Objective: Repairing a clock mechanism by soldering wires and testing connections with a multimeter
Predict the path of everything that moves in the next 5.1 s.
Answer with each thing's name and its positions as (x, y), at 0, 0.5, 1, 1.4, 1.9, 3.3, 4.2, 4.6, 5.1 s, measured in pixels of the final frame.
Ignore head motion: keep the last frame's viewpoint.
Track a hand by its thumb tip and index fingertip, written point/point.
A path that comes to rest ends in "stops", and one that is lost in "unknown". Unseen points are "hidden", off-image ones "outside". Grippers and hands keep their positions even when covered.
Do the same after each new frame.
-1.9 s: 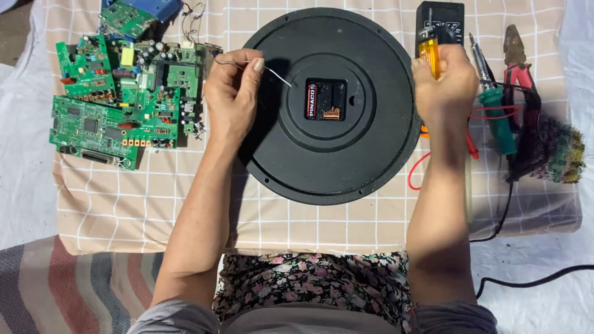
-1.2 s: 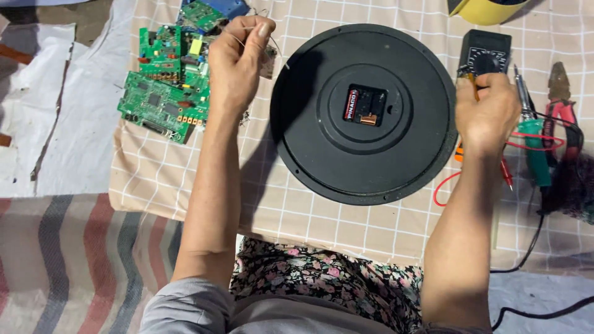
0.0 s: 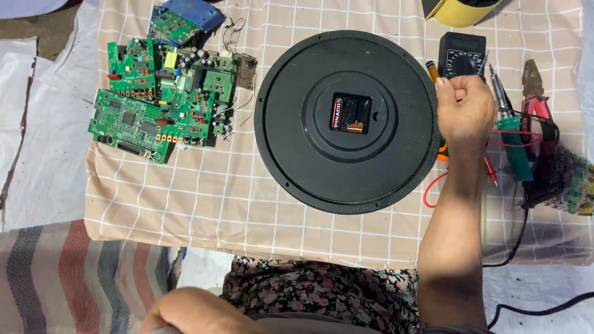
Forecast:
green-handled soldering iron: (509, 128) (509, 128) (509, 128) (509, 128) (509, 128) (509, 128) (505, 112) (505, 113) (559, 95)
red multimeter probe with lead: (489, 167) (489, 167) (489, 167) (489, 167) (489, 167) (489, 167) (489, 167) (489, 167) (483, 155)
right hand: (441, 80)/(448, 87) (449, 69)/(451, 72) (402, 66)/(402, 67) (406, 78)/(406, 83) (385, 96)/(385, 94) (490, 87)/(485, 87) (518, 106)/(515, 118) (508, 112)/(500, 113) (555, 93)/(568, 70)

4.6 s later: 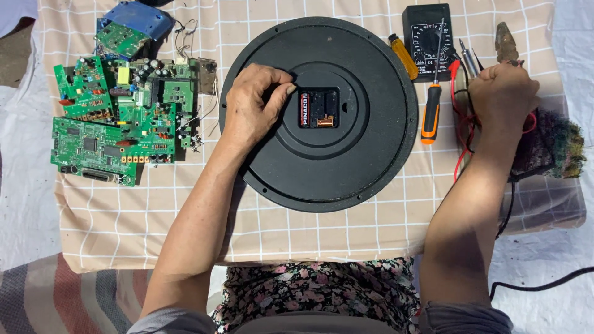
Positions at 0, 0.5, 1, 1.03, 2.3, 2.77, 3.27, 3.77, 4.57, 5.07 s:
green-handled soldering iron: (483, 85) (531, 65) hidden hidden (368, 124) (351, 105) (324, 105) (325, 99) (394, 84) (414, 84)
red multimeter probe with lead: (462, 148) (457, 137) (474, 137) (470, 138) (438, 169) (420, 120) (432, 125) (445, 129) stops
black multimeter probe with lead: hidden (467, 103) (465, 120) (464, 120) (448, 100) (415, 109) (451, 128) (494, 150) stops
left hand: (291, 86)/(289, 84) (291, 86)/(288, 85) (289, 86)/(287, 84) (290, 87)/(287, 84) (326, 112)/(326, 102) (303, 98)/(303, 87) (275, 79)/(276, 74) (274, 78)/(276, 73) (273, 77)/(267, 66) (289, 88)/(285, 82)
right hand: (486, 84)/(478, 86) (529, 62)/(539, 36) (586, 65)/(572, 82) (586, 65)/(572, 82) (331, 112)/(325, 96) (458, 49)/(458, 66) unknown

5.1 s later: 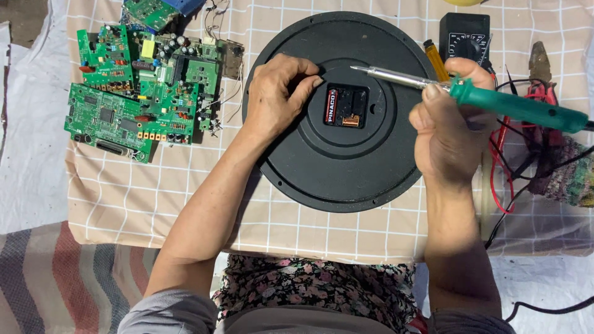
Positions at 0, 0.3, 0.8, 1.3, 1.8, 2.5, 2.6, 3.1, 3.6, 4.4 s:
green-handled soldering iron: (462, 91) (456, 100) (466, 96) (469, 98) (455, 101) (457, 101) (452, 98) (453, 102) (447, 99) (456, 94)
left hand: (319, 80)/(316, 74) (319, 79)/(316, 73) (318, 80)/(315, 74) (318, 80)/(315, 74) (318, 80)/(315, 74) (318, 80)/(315, 76) (318, 80)/(315, 76) (316, 75)/(314, 74) (387, 217)/(392, 211) (300, 81)/(289, 66)
right hand: (432, 87)/(451, 68) (423, 90)/(437, 86) (431, 84)/(444, 89) (430, 93)/(442, 85) (428, 92)/(423, 94) (421, 90)/(424, 89) (415, 95)/(420, 81) (422, 88)/(421, 92) (406, 89)/(420, 83) (424, 83)/(424, 94)

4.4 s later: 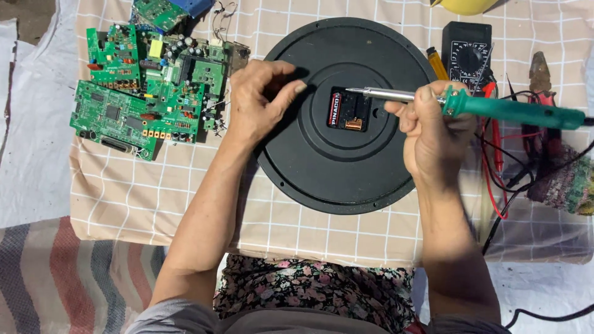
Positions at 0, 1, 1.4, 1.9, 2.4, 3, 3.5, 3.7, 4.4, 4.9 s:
green-handled soldering iron: (456, 102) (437, 110) (433, 111) (431, 111) (437, 110) (435, 110) (439, 109) (448, 107) (445, 107) (451, 105)
left hand: (303, 85)/(293, 70) (319, 111)/(310, 87) stops
right hand: (425, 91)/(425, 101) (397, 102)/(405, 106) (393, 103)/(402, 105) (392, 102)/(400, 104) (398, 100)/(405, 104) (397, 100)/(404, 105) (403, 99)/(409, 104) (413, 97)/(423, 108) (409, 98)/(419, 106) (416, 96)/(426, 107)

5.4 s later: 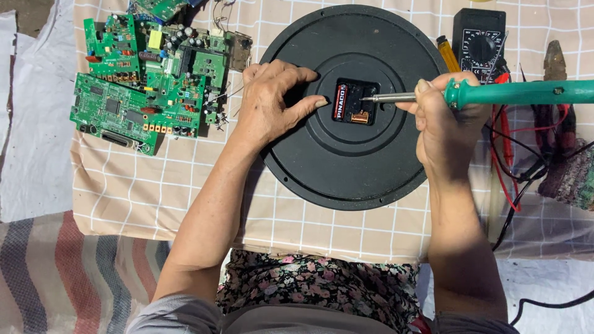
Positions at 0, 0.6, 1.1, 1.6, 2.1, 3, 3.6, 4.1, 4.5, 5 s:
green-handled soldering iron: (460, 94) (462, 93) (458, 94) (440, 96) (439, 99) (431, 101) (432, 105) (433, 103) (438, 105) (457, 103)
right hand: (422, 85)/(432, 98) (427, 80)/(434, 88) (422, 80)/(430, 89) (402, 83)/(413, 90) (401, 86)/(413, 90) (393, 90)/(405, 92) (393, 95)/(402, 103) (395, 95)/(406, 101) (397, 99)/(411, 106) (417, 100)/(429, 107)

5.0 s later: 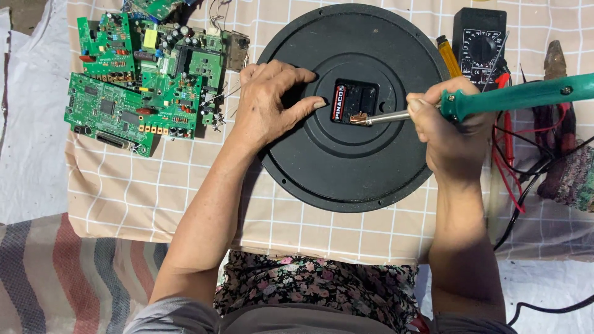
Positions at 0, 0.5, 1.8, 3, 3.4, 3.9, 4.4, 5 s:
green-handled soldering iron: (457, 106) (464, 103) (482, 99) (479, 96) (485, 94) (481, 93) (461, 99) (458, 98)
right hand: (416, 102)/(429, 110) (421, 97)/(436, 107) (438, 92)/(455, 104) (438, 86)/(453, 98) (443, 84)/(458, 96) (440, 80)/(452, 91) (424, 86)/(434, 95) (419, 86)/(429, 93)

